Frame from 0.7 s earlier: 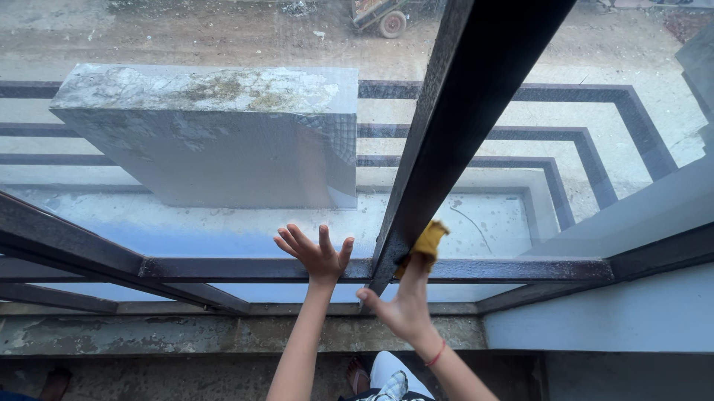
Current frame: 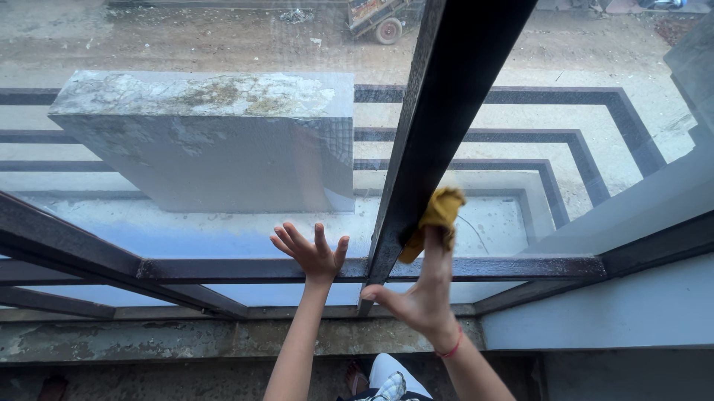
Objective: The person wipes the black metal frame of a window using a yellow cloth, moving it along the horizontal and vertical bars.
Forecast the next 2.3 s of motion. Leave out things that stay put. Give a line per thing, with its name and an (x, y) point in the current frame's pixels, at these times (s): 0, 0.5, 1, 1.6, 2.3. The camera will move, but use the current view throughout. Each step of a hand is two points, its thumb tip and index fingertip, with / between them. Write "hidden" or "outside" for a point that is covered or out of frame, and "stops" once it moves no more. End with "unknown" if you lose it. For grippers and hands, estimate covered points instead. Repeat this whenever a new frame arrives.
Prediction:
yellow cloth: (436, 219) (412, 252) (421, 242) (475, 160) (418, 254)
right hand: (364, 295)/(421, 219) (353, 298)/(398, 249) (366, 293)/(404, 239) (372, 248)/(432, 162) (377, 291)/(403, 250)

